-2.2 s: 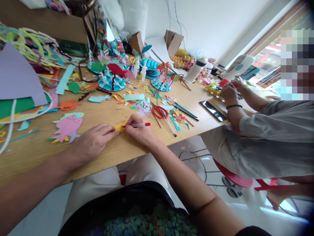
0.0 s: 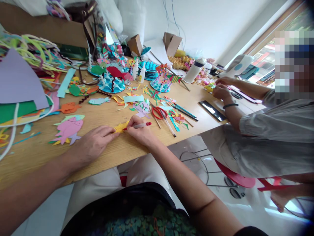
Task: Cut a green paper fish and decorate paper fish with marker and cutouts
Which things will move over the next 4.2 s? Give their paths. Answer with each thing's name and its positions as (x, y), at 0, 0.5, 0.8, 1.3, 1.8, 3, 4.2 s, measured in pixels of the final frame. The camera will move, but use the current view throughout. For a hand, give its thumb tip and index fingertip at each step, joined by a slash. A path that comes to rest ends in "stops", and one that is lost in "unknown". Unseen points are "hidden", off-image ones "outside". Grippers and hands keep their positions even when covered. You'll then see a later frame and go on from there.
right hand: (129, 129)/(129, 129) (130, 128)/(131, 128) (131, 126)/(133, 127) (130, 128)/(131, 128) (131, 127)/(132, 127) (131, 126)/(133, 127) (134, 124)/(134, 125)

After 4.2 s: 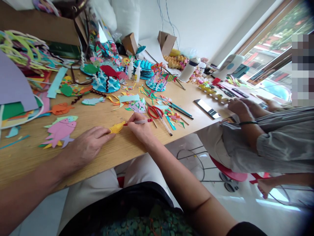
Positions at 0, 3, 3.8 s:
red marker pen: (138, 122) (161, 149) (134, 129)
right hand: (129, 124)/(130, 125) (137, 154)/(138, 152) (123, 130)/(125, 130)

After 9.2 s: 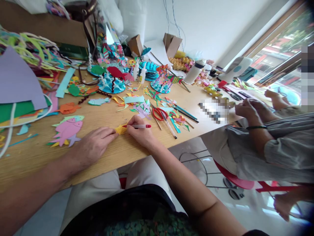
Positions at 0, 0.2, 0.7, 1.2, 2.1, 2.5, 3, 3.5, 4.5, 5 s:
left hand: (108, 140)/(119, 136) (108, 140)/(118, 135) (108, 140)/(118, 135) (108, 140)/(119, 135) (108, 140)/(119, 136) (108, 140)/(119, 137) (107, 140)/(120, 136) (107, 140)/(121, 136) (113, 136)/(124, 132) (113, 136)/(124, 132)

